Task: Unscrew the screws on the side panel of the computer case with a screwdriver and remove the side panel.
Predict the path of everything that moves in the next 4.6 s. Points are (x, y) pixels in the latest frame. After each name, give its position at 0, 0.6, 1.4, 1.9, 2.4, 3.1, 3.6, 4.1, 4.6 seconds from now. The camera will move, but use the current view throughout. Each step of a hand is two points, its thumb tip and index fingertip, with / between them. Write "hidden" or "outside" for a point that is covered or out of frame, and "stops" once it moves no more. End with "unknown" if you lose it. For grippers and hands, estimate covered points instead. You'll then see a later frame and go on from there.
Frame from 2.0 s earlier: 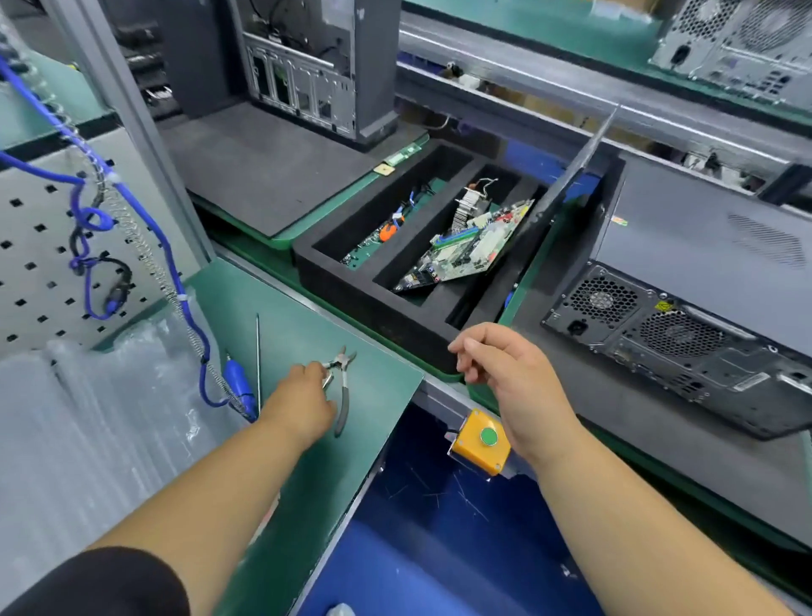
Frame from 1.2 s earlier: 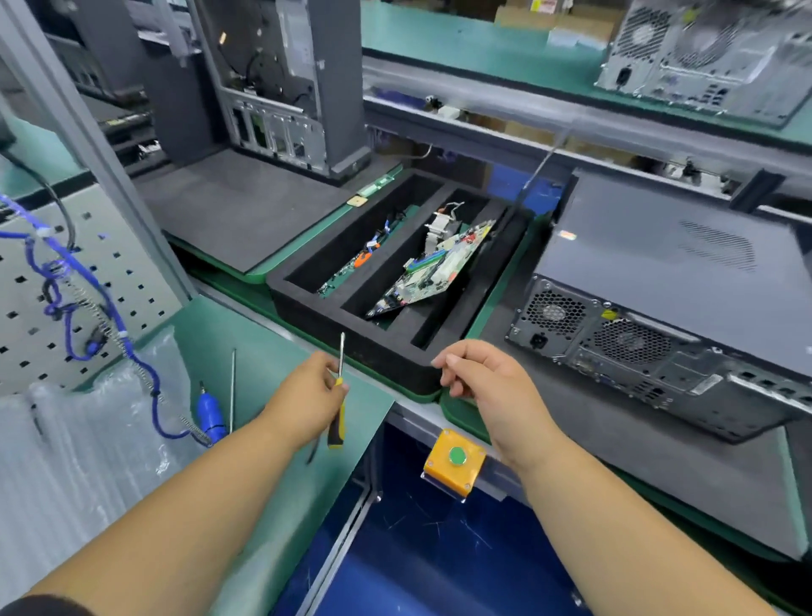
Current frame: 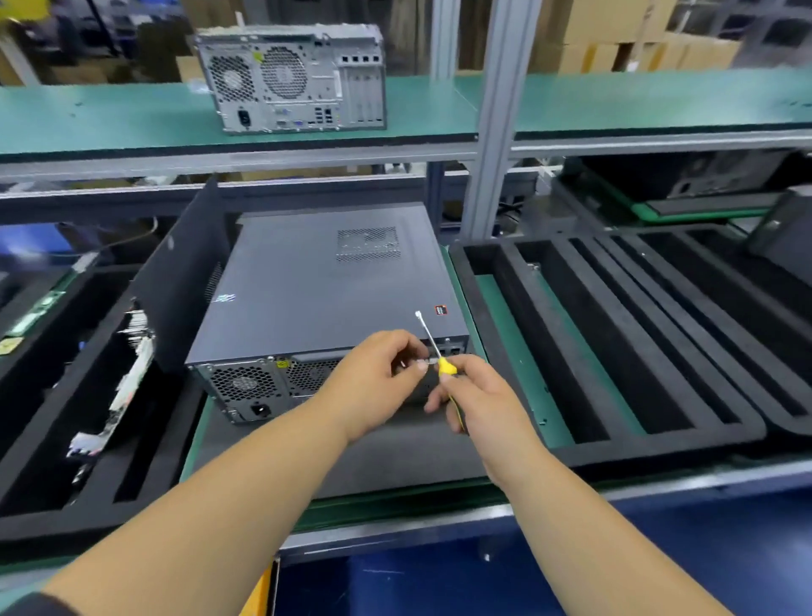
yellow and black screwdriver: (447, 370) (477, 396) (472, 395) (466, 399) (467, 401) (463, 405) stops
left hand: (423, 363)/(427, 359) (439, 349)/(460, 313) (439, 345)/(464, 331) stops
right hand: (444, 375)/(431, 368) (477, 391)/(464, 389) (471, 389)/(460, 391) (466, 381)/(436, 389) (466, 380)/(444, 401) (463, 389)/(442, 409) (461, 389)/(436, 411) (457, 386)/(442, 409) (454, 386)/(440, 409)

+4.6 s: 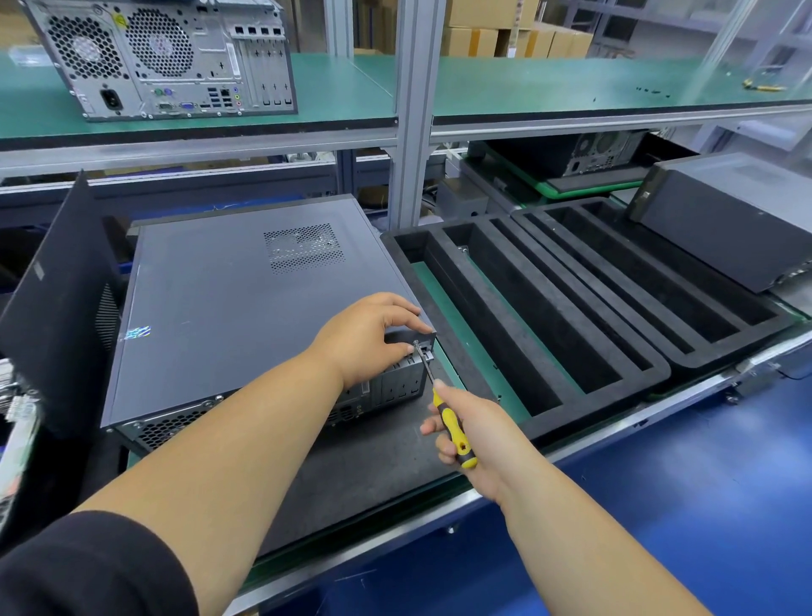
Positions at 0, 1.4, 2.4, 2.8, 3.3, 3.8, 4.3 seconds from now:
left hand: (412, 345)/(433, 330) (376, 324)/(405, 298) (399, 335)/(429, 355) (400, 335)/(429, 353) (400, 335)/(431, 351) (413, 335)/(430, 351) (417, 333)/(429, 346)

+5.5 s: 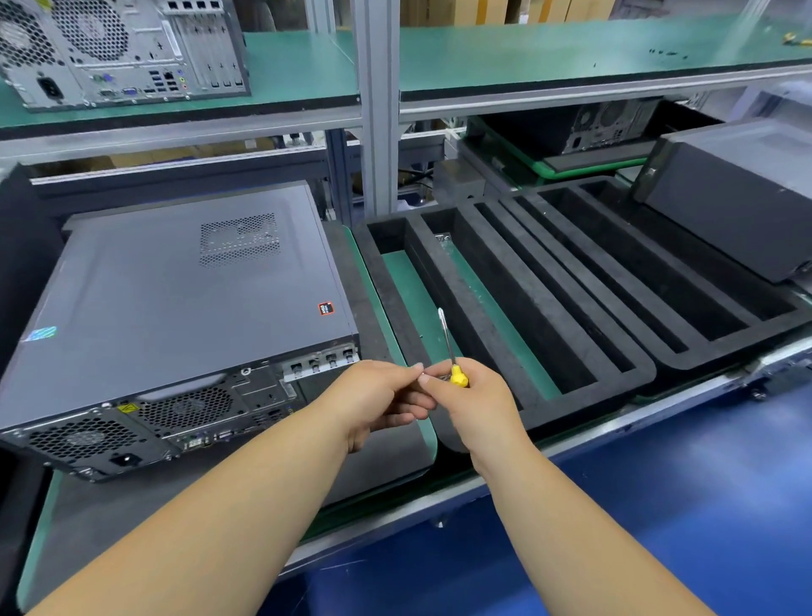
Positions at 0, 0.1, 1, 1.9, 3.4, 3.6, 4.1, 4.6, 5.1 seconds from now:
yellow and black screwdriver: (458, 377) (472, 370) (325, 362) (123, 483) (109, 493) (109, 493) (97, 497) (88, 498) (87, 502)
left hand: (420, 364)/(432, 386) (426, 360)/(440, 387) (281, 388)/(309, 394) (106, 417)/(118, 412) (115, 419)/(117, 430) (110, 420)/(119, 432) (115, 417)/(116, 433) (104, 417)/(121, 426) (111, 415)/(123, 428)
right hand: (421, 375)/(425, 375) (438, 369)/(443, 371) (320, 363)/(304, 356) (114, 465)/(102, 477) (66, 483)/(93, 491) (103, 480)/(79, 499) (38, 500)/(80, 500) (67, 488)/(63, 508) (80, 485)/(51, 516)

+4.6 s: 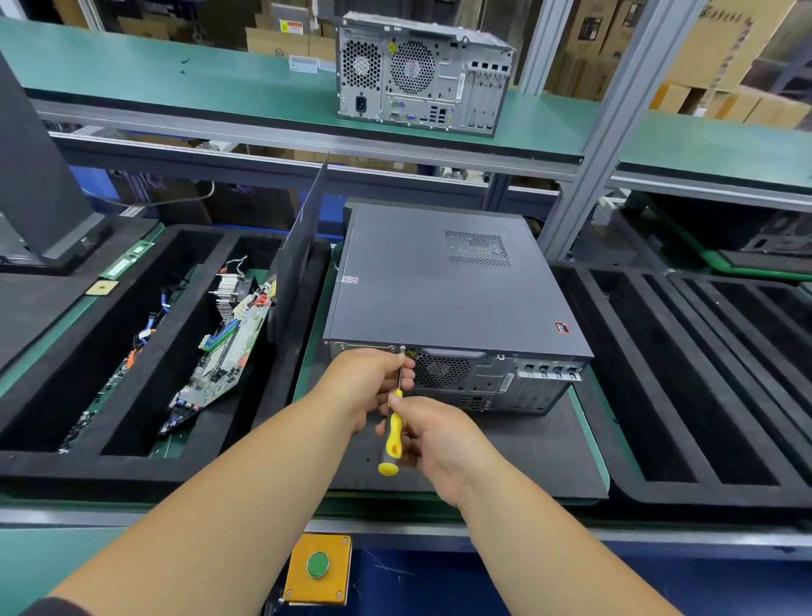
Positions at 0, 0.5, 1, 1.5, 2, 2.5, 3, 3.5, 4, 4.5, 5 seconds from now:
yellow and black screwdriver: (397, 410) (400, 412) (407, 413) (411, 414) (412, 418) (516, 378) (669, 369) (688, 393) (618, 401) (594, 410) (597, 407)
small metal screw: (402, 348) (403, 349) (403, 350) (403, 349) (404, 350) (459, 371) (588, 360) hidden hidden hidden hidden
left hand: (404, 355)/(414, 366) (408, 356)/(412, 368) (396, 337)/(422, 364) (399, 336)/(416, 358) (406, 347)/(414, 356) (451, 356)/(461, 373) (597, 351)/(611, 373) (618, 326)/(635, 326) (604, 324)/(628, 320) (558, 329)/(584, 321) (491, 341)/(493, 318)
right hand: (388, 397)/(377, 411) (400, 398)/(374, 413) (378, 408)/(379, 414) (402, 398)/(389, 413) (394, 405)/(388, 421) (473, 371)/(475, 362) (604, 364)/(610, 366) (652, 398)/(650, 397) (598, 399)/(602, 396) (577, 405)/(580, 403) (597, 393)/(602, 382)

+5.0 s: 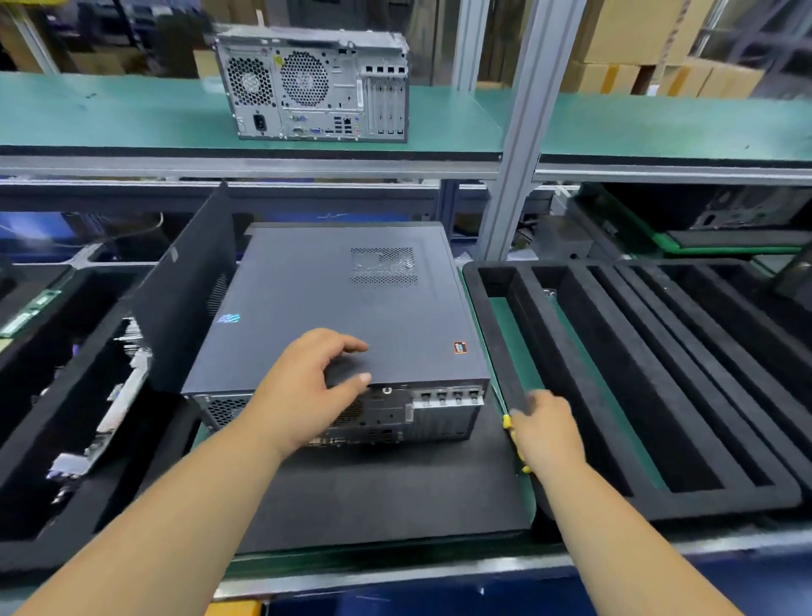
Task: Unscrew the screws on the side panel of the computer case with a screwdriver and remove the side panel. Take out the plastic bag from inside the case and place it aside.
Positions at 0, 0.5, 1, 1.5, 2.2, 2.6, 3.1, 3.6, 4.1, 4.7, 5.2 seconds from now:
dark gray computer side panel: (341, 301) (344, 302) (344, 305) (345, 303) (344, 308) (349, 307) (343, 295) (358, 257) (530, 227) (695, 238) (675, 265)
left hand: (366, 376)/(368, 350) (332, 397)/(315, 319) (330, 393)/(314, 320) (327, 392)/(311, 322) (324, 411)/(312, 334) (188, 364)/(176, 360) (189, 339)/(199, 330) (212, 258)/(218, 246) (486, 154)/(491, 176) (607, 243)/(602, 258) (593, 271)/(583, 279)
right hand: (516, 409)/(525, 396) (368, 412)/(366, 327) (373, 394)/(372, 329) (384, 404)/(379, 342) (369, 396)/(371, 335) (370, 385)/(372, 330) (368, 360)/(363, 307) (476, 341)/(440, 284) (638, 345)/(624, 282) (758, 334)/(762, 301) (722, 336)/(714, 320)

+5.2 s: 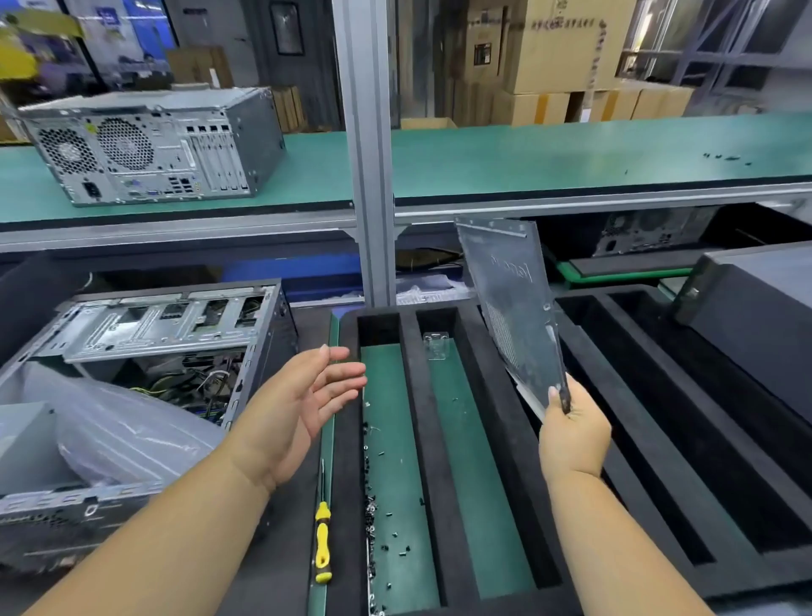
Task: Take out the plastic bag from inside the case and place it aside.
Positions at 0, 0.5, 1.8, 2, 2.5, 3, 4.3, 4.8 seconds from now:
dark gray computer side panel: (514, 311) (540, 333) (536, 356) (537, 342) (525, 318) (517, 319) stops
translucent plastic air bag: (121, 432) (121, 432) (121, 432) (121, 432) (121, 432) (121, 432) (96, 429) (100, 432)
left hand: (322, 350)/(347, 351) (348, 387)/(366, 382) (359, 413)/(374, 403) (359, 398)/(368, 389) (336, 385)/(349, 375) (332, 393)/(347, 379) outside outside/(3, 386)
right hand: (555, 393)/(551, 374) (564, 429)/(559, 417) (592, 380)/(579, 369) (597, 361)/(587, 348) (580, 316)/(565, 315) (568, 319)/(608, 297) (97, 441)/(149, 401) (77, 424)/(93, 379)

